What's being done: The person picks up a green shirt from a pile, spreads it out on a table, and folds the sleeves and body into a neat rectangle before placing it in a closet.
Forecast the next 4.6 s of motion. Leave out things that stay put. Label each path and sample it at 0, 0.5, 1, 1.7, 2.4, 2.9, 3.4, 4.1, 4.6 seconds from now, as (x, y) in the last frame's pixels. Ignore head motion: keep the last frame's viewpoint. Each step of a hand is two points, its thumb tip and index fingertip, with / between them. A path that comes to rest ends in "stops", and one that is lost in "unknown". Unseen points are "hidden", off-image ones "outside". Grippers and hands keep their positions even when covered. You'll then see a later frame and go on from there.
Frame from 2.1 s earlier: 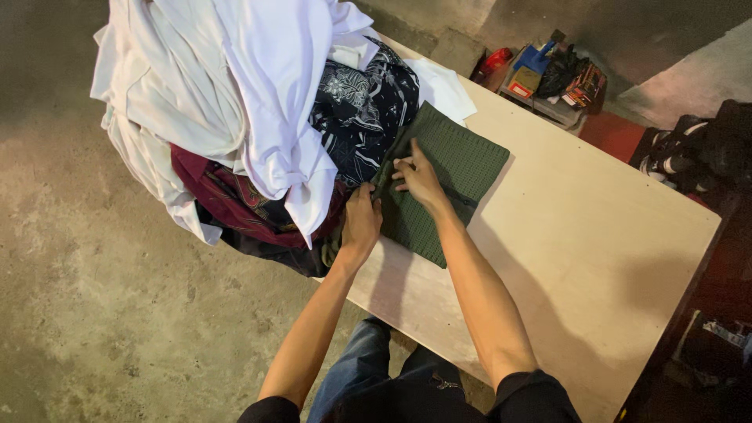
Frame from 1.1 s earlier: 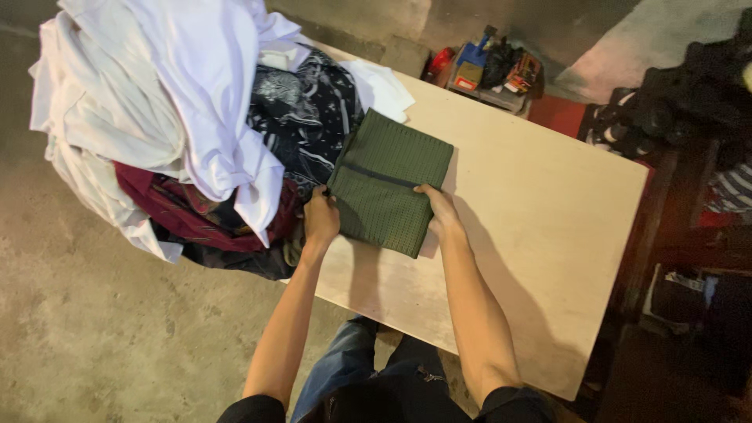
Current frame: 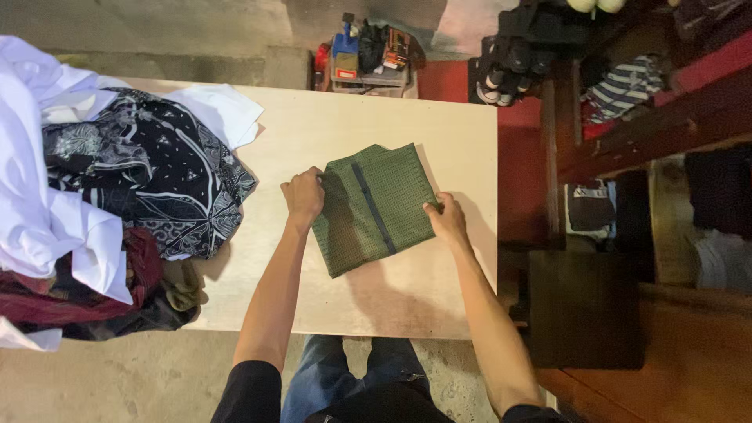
green button-up shirt: (374, 208) (363, 209) (339, 203) stops
left hand: (316, 180)/(320, 176) (324, 214)/(306, 224) (287, 183)/(277, 185) (334, 223)/(332, 198) (295, 201)/(271, 172) (347, 187)/(343, 159) (302, 188)/(281, 158) (285, 221)/(266, 210) (336, 229)/(341, 202)
right hand: (427, 205)/(439, 195) (409, 187)/(418, 181) (386, 208)/(388, 209) (340, 221)/(345, 197) (395, 209)/(415, 189) (351, 188)/(361, 164) (375, 190)/(399, 171) (353, 219)/(372, 195) (320, 184)/(332, 180)

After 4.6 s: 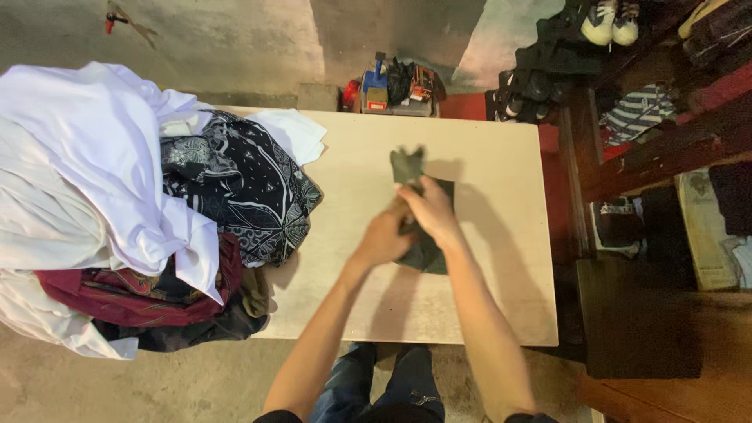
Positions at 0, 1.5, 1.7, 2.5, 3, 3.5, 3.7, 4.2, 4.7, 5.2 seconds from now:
green button-up shirt: (418, 211) (391, 224) stops
left hand: (414, 232)/(418, 207) (335, 233)/(328, 228) (342, 227)/(335, 214) (373, 215)/(349, 190) (373, 216)/(349, 191) (369, 218)/(333, 199) (362, 225)/(325, 206) (362, 238)/(331, 214) (381, 229)/(363, 204) (357, 221)/(335, 198)
right hand: (400, 190)/(406, 189) (451, 234)/(455, 221) (441, 225)/(445, 204) (410, 220)/(428, 198) (423, 216)/(450, 198) (421, 222)/(449, 202) (427, 228)/(450, 205) (424, 228)/(448, 205) (395, 227)/(412, 203) (427, 221)/(447, 198)

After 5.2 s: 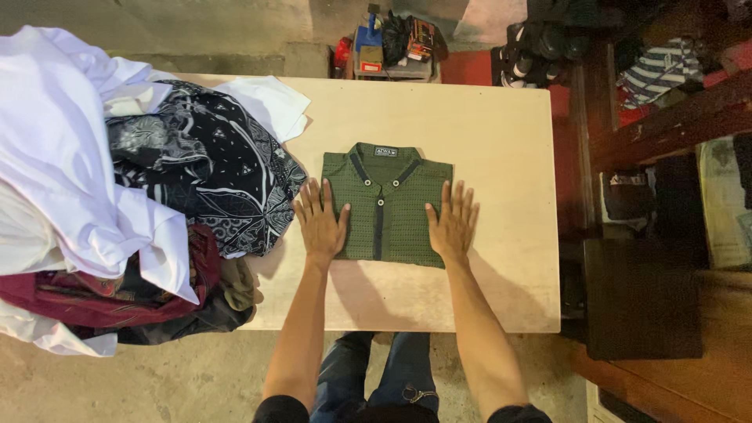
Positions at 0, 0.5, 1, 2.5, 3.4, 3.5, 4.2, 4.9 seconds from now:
left hand: (348, 206)/(323, 181) (365, 229)/(352, 199) (359, 219)/(334, 191) (357, 196)/(334, 167) (372, 221)/(357, 192) (369, 220)/(355, 191) (329, 198)/(307, 173) (360, 181)/(340, 153)
right hand: (424, 205)/(445, 180) (396, 219)/(409, 195) (417, 218)/(435, 193) (408, 198)/(425, 173) (392, 218)/(406, 193) (401, 216)/(416, 191) (430, 198)/(453, 176) (416, 183)/(436, 158)

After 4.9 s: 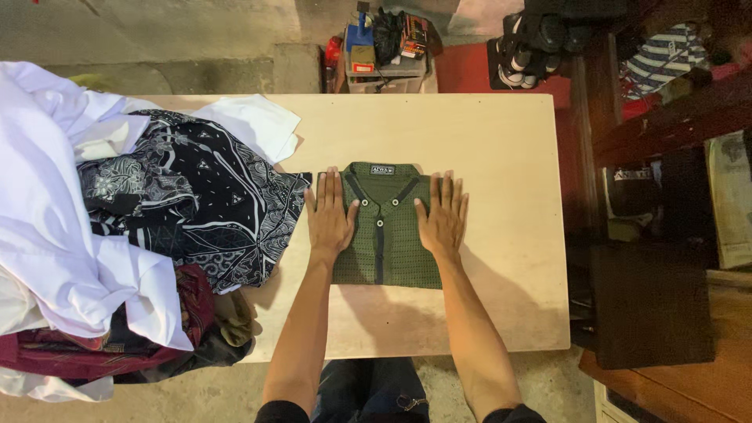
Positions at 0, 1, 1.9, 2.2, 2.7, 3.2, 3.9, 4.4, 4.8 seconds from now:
green button-up shirt: (385, 226) (385, 226) (385, 226) (385, 226) (385, 226) (385, 226) (382, 223) (402, 217) (532, 218)
left hand: (358, 201)/(335, 172) (365, 253)/(349, 222) (373, 232)/(357, 201) (359, 213)/(338, 181) (366, 235)/(343, 205) (341, 239)/(320, 208) (331, 237)/(316, 229) (353, 203)/(349, 205) (506, 184)/(495, 183)
right hand: (417, 200)/(437, 173) (391, 245)/(402, 217) (380, 225)/(394, 196) (404, 215)/(416, 187) (401, 228)/(426, 204) (423, 230)/(441, 203) (428, 230)/(445, 214) (460, 222)/(456, 218) (587, 250)/(582, 246)

